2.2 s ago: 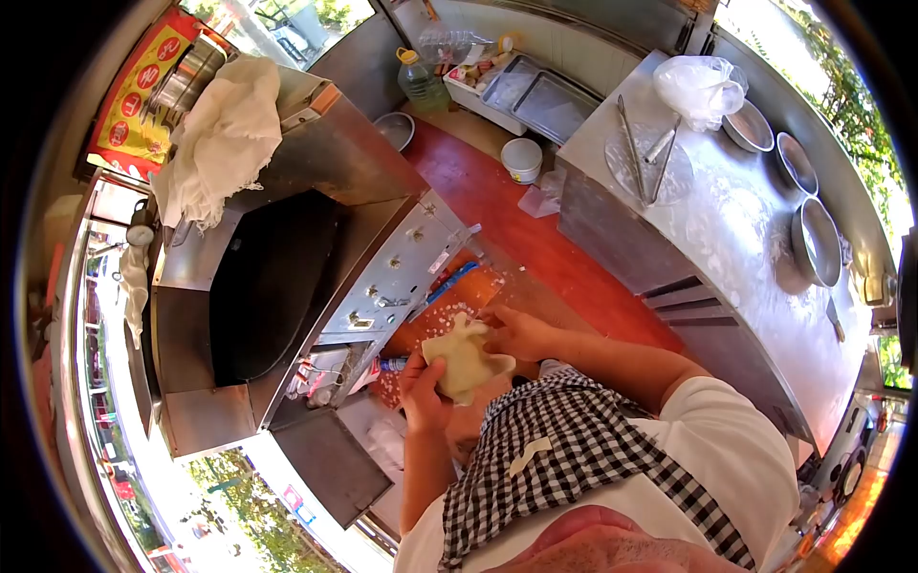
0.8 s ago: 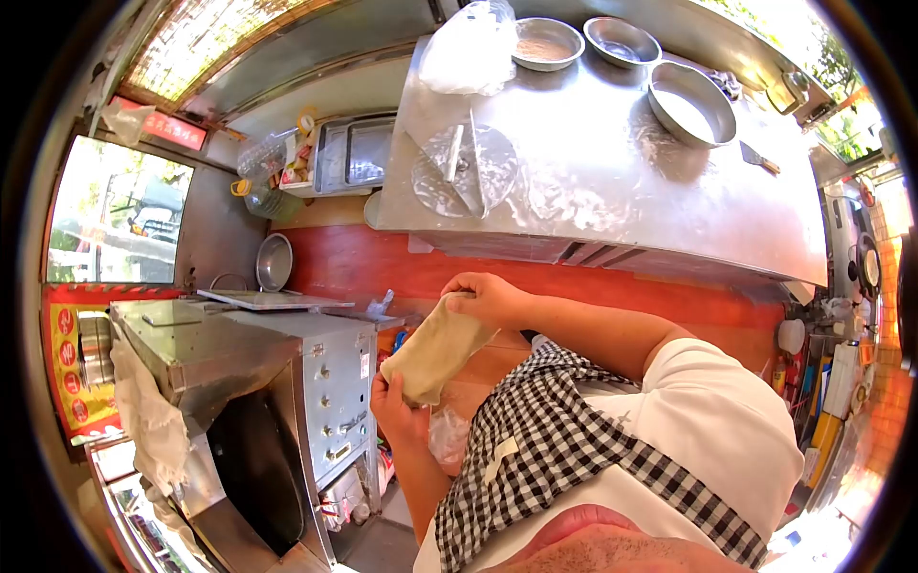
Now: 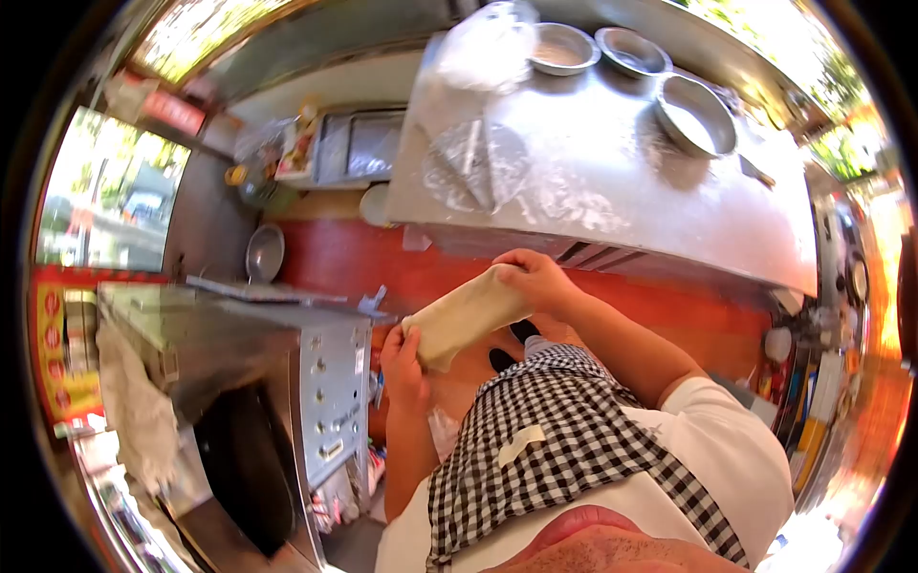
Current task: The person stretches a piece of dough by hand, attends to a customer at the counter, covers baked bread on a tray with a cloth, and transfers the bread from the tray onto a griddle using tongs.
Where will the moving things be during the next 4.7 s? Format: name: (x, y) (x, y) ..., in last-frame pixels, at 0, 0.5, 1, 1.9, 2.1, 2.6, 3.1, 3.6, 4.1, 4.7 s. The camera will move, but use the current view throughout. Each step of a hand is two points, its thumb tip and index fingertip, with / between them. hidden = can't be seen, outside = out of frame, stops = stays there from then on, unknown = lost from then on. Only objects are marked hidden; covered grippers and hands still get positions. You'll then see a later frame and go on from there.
beige wiping cloth: (465, 315) (437, 335) (428, 341) (462, 300) (506, 244) (603, 177) (589, 187) (601, 179) (684, 185) (645, 133)
left hand: (414, 330)/(416, 321) (391, 353)/(393, 344) (391, 359)/(391, 346) (429, 312)/(424, 298) (472, 248)/(464, 229) (498, 266)/(485, 252) (462, 343)/(454, 337) (452, 345)/(451, 345) (456, 315)/(450, 313) (514, 309)/(505, 307)
right hand: (501, 271)/(497, 265) (464, 289)/(462, 284) (442, 296)/(439, 292) (490, 259)/(481, 247) (544, 211)/(536, 196) (610, 192)/(618, 170) (573, 194)/(584, 167) (563, 188)/(583, 165) (662, 173)/(689, 173) (616, 124)/(632, 110)

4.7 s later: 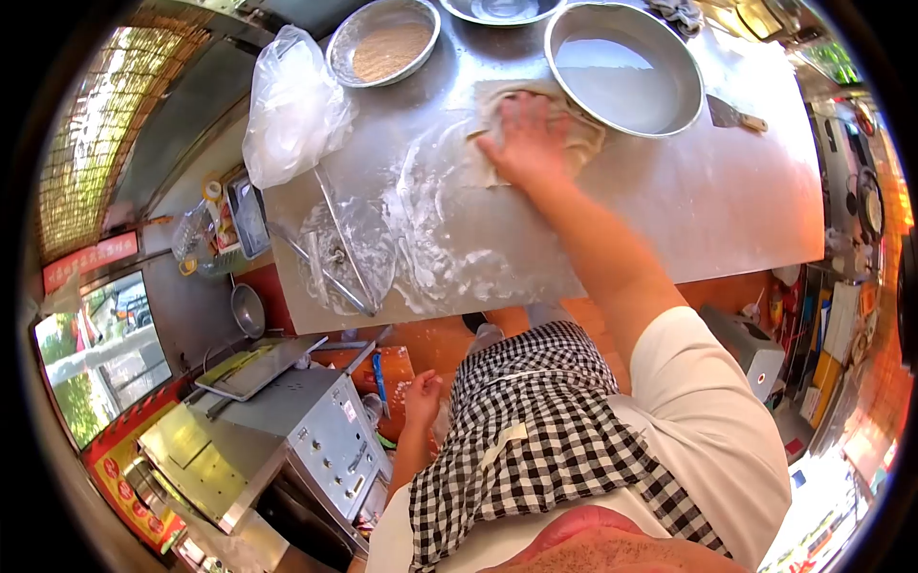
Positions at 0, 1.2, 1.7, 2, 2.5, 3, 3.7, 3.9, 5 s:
beige wiping cloth: (536, 132) (437, 232) (387, 206) (385, 255) (408, 258) (536, 243) (606, 228) (623, 211) (715, 213)
round clear dough press with handle: (346, 254) (345, 256) (310, 248) stops
metal tongs: (339, 261) (342, 266) (319, 270) (310, 270) (316, 254) stops
left hand: (439, 380)/(433, 374) (334, 279)/(320, 276) (290, 270)/(285, 268) (281, 274)/(263, 263) (305, 286)/(290, 271) (336, 285)/(326, 267) (358, 285)/(350, 267) (365, 284)/(357, 265) (574, 237)/(571, 212)
right hand: (486, 138)/(509, 100) (424, 266)/(423, 228) (354, 228)/(360, 188) (370, 301)/(369, 262) (376, 294)/(382, 255) (506, 254)/(539, 221) (582, 226)/(623, 204) (601, 201)/(645, 188) (683, 221)/(707, 197)

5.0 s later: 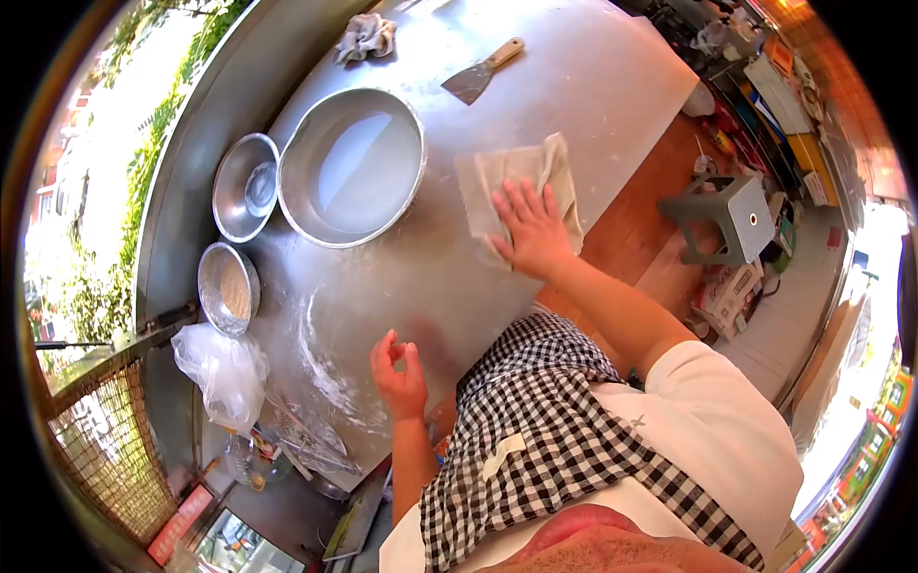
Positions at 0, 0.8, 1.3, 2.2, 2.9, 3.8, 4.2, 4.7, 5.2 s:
beige wiping cloth: (521, 196) (576, 74) (557, 107) (443, 97) (467, 107) (483, 180) (468, 194) (425, 244) (339, 290)
left hand: (410, 348)/(394, 335) (443, 300)/(423, 289) (496, 226)/(476, 214) (493, 282)/(471, 279) (484, 304)/(462, 302) (484, 289)/(463, 284) (485, 323)/(465, 321) (437, 368)/(421, 365) (422, 417)/(409, 416)
right hand: (496, 237)/(502, 192) (554, 78)/(572, 50) (540, 144)/(533, 106) (428, 143)/(408, 117) (467, 144)/(448, 111) (504, 223)/(467, 199) (476, 242)/(441, 216) (420, 275)/(388, 239) (338, 324)/(315, 290)

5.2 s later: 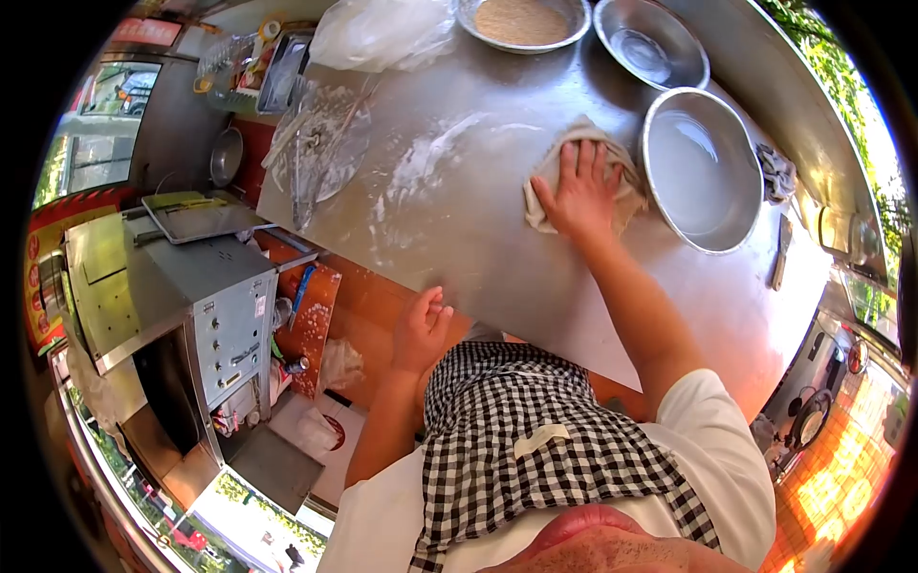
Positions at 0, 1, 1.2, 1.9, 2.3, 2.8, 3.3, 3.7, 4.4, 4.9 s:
beige wiping cloth: (584, 179) (445, 171) (446, 210) (559, 225) (575, 220) (487, 164) (380, 87) (324, 110) (271, 166) (258, 176)
left hand: (448, 310)/(438, 291) (379, 346)/(370, 332) (396, 354)/(386, 339) (413, 406)/(407, 399) (375, 389)/(376, 388) (290, 346)/(289, 344) (292, 347)/(293, 347) (262, 310)/(264, 308) (278, 362)/(283, 363) (259, 353)/(264, 352)
right hand: (538, 179)/(573, 143) (363, 224)/(367, 176) (391, 275)/(386, 233) (526, 293)/(532, 259) (531, 263)/(529, 245) (357, 185)/(363, 171) (210, 105)/(221, 98) (163, 146)/(171, 140) (151, 208)/(155, 204) (186, 169)/(194, 162)

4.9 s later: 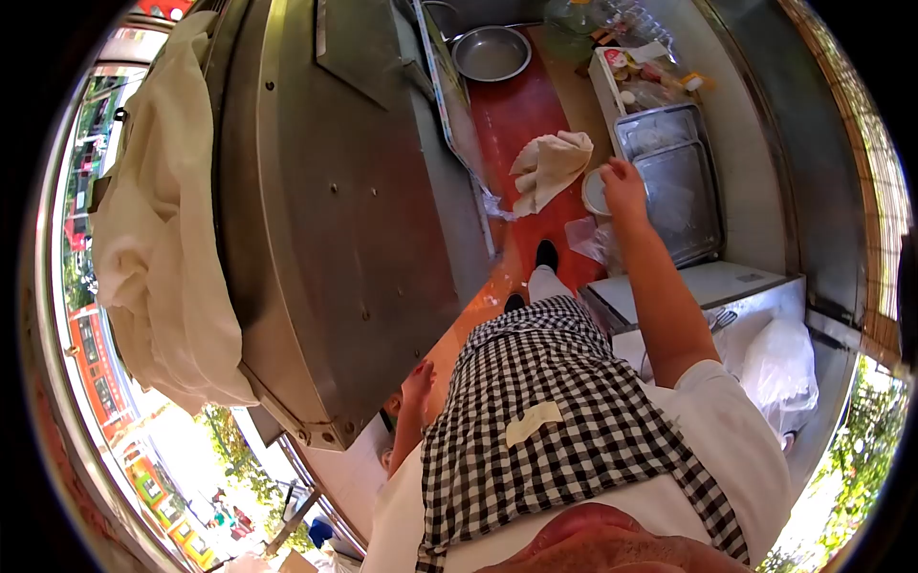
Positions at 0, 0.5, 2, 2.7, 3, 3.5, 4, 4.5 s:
beige wiping cloth: (549, 169) (519, 179) (519, 179) hidden hidden hidden hidden hidden
left hand: (428, 363)/(430, 362) (442, 373)/(445, 375) (437, 373)/(438, 378) (457, 424)/(462, 423) (480, 435)/(482, 437) (459, 438)/(460, 438) (452, 508)/(458, 506) (480, 503)/(489, 499)
right hand: (604, 166)/(609, 163) (599, 215)/(600, 215) (584, 242)/(586, 240) (575, 272)/(575, 267) (568, 264)/(571, 261) (530, 300)/(534, 297) (440, 375)/(445, 370) (383, 433)/(387, 421)

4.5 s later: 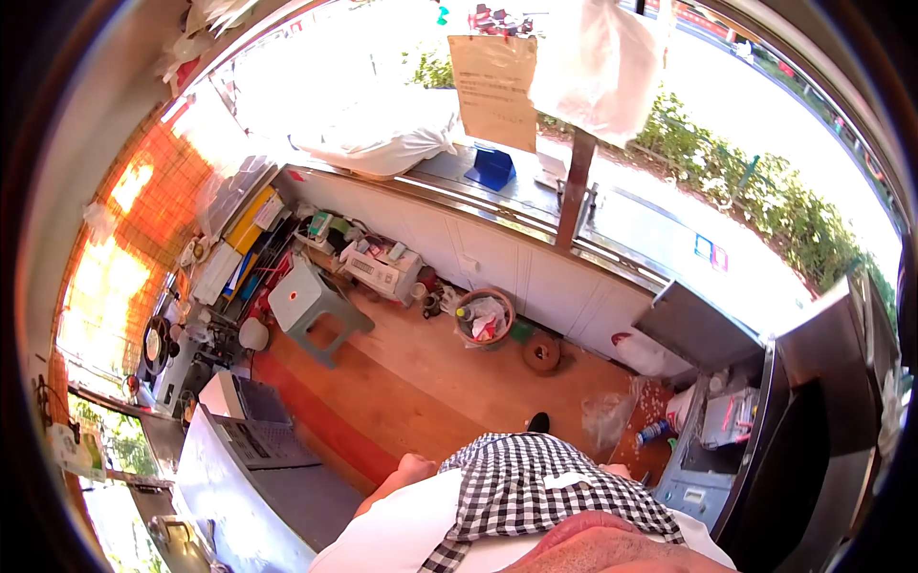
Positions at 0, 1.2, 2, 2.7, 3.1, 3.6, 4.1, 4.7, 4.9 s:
left hand: (432, 464)/(428, 471) (353, 351)/(351, 358) (353, 330)/(352, 336) (342, 175)/(342, 177) (358, 175)/(358, 176) (355, 217)/(353, 220) (363, 214)/(364, 215) (357, 251)/(354, 255) (342, 278)/(339, 282)
right hand: (600, 466)/(603, 474) (517, 387)/(517, 392) (519, 314)/(519, 320) (457, 343)/(457, 350) (488, 370)/(487, 377) (492, 333)/(495, 338) (489, 328)/(490, 335) (469, 339)/(465, 346) (468, 340)/(464, 346)

